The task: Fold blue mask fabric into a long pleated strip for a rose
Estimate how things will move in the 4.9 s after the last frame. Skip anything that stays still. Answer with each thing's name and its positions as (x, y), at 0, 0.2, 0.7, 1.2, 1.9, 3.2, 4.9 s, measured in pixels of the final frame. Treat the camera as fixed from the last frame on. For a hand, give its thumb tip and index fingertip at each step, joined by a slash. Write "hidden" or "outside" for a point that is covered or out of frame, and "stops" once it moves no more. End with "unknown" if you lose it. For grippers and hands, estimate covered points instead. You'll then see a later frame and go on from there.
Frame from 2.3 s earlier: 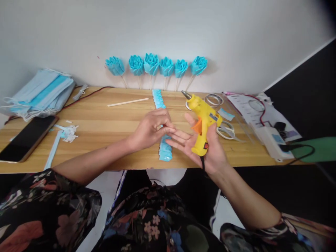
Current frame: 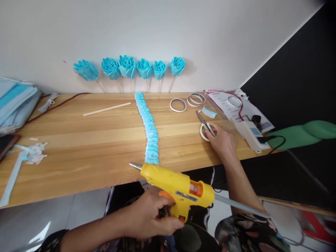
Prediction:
yellow hot glue gun: (174, 188) (174, 187) (174, 191) (153, 169) (162, 183) (162, 184) (175, 105)
white-handled scissors: (200, 121) (199, 120) (198, 118) (198, 118) (198, 118) (202, 136) (205, 122)
left hand: (181, 223)/(179, 223) (181, 223)/(178, 223) (179, 227)/(179, 229) (169, 210)/(164, 214) (171, 224)/(172, 229) (168, 215)/(176, 215) unknown

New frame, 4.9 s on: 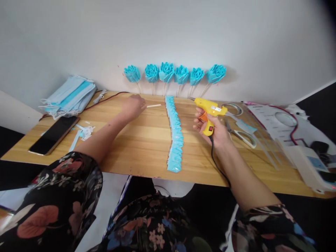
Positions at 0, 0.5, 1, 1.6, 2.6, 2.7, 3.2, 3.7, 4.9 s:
yellow hot glue gun: (209, 112) (209, 113) (211, 112) (208, 113) (208, 114) (209, 114) (216, 110) stops
thin wooden stick: (147, 106) (144, 102) (146, 99) (142, 102) (166, 105) (166, 106) (177, 122) (182, 125) (182, 125)
right hand: (206, 113)/(195, 109) (207, 114)/(194, 112) (210, 117)/(195, 112) (205, 116)/(197, 113) (203, 116)/(197, 114) (205, 115)/(198, 114) (208, 114)/(206, 110) (201, 118)/(207, 113) (200, 119)/(206, 111)

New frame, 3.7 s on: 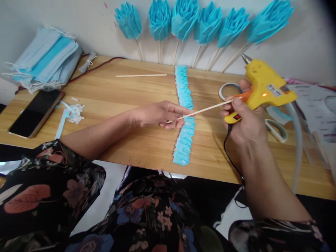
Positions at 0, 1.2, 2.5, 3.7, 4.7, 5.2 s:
left hand: (180, 123)/(196, 119) (183, 121)/(191, 124) (181, 120)/(188, 124) (186, 124)/(182, 125) (180, 124)/(177, 125) (183, 118)/(176, 123)
right hand: (230, 101)/(239, 93) (230, 103)/(240, 89) (229, 105)/(237, 99) (229, 103)/(242, 87) (227, 105)/(238, 99) (229, 104)/(240, 93)

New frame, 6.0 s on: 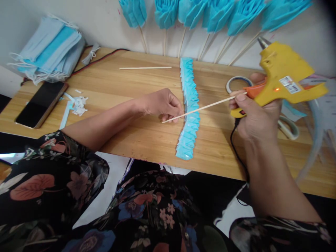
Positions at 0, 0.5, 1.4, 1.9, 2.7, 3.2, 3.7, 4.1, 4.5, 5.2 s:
yellow hot glue gun: (282, 78) (282, 77) (277, 62) (277, 64) (306, 58) (287, 59) (278, 61) (271, 62) (267, 66) (254, 70)
thin wooden stick: (205, 107) (203, 106) (203, 102) (201, 94) (218, 86) (207, 94) (202, 101) (198, 104) (195, 107) (189, 109)
left hand: (182, 118)/(179, 121) (182, 114)/(178, 119) (167, 73)/(159, 80) (114, 178)/(117, 178) (188, 101)/(188, 109) (186, 108)/(192, 113) (188, 111)/(195, 116) (184, 115)/(191, 121) (186, 117)/(189, 123) (329, 143)/(301, 133)
right hand: (235, 97)/(247, 94) (234, 97)/(247, 86) (240, 75)/(248, 71) (242, 70)/(247, 67) (266, 60)/(271, 61) (250, 67)/(253, 65) unknown

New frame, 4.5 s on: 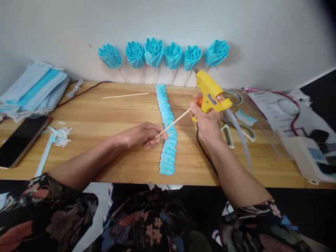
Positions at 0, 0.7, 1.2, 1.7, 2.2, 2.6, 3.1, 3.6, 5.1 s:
yellow hot glue gun: (209, 94) (203, 97) (203, 97) (203, 96) (209, 95) (214, 92) (218, 92) (212, 93) (212, 93)
left hand: (162, 136)/(166, 141) (253, 148)/(244, 140) (260, 131)/(268, 147) (259, 130)/(269, 141) (170, 104)/(180, 100) (160, 134)/(165, 136) (163, 129)/(165, 134) (161, 134)/(165, 139) (158, 137)/(166, 141)
right hand: (189, 102)/(196, 98) (186, 105)/(189, 99) unknown

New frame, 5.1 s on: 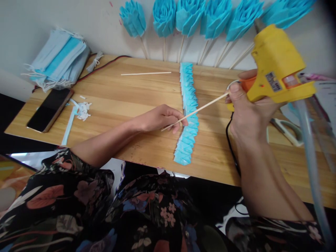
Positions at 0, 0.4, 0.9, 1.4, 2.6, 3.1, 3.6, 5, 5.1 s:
yellow hot glue gun: (275, 69) (283, 66) (283, 66) (282, 66) (274, 69) (277, 69) (279, 70) (294, 66) (301, 64)
thin wooden stick: (195, 112) (197, 109) (197, 110) (197, 111) (198, 104) (196, 103) (194, 102) (203, 100) (206, 99)
left hand: (179, 123)/(187, 129) (183, 119)/(189, 123) (184, 119)/(184, 128) (185, 121)/(182, 130) (177, 110)/(174, 121) (156, 91)/(152, 113) unknown
right hand: (231, 86)/(242, 79) (235, 83)/(250, 76) (236, 84)/(249, 77) (234, 86)/(246, 78) (230, 82)/(243, 77) unknown

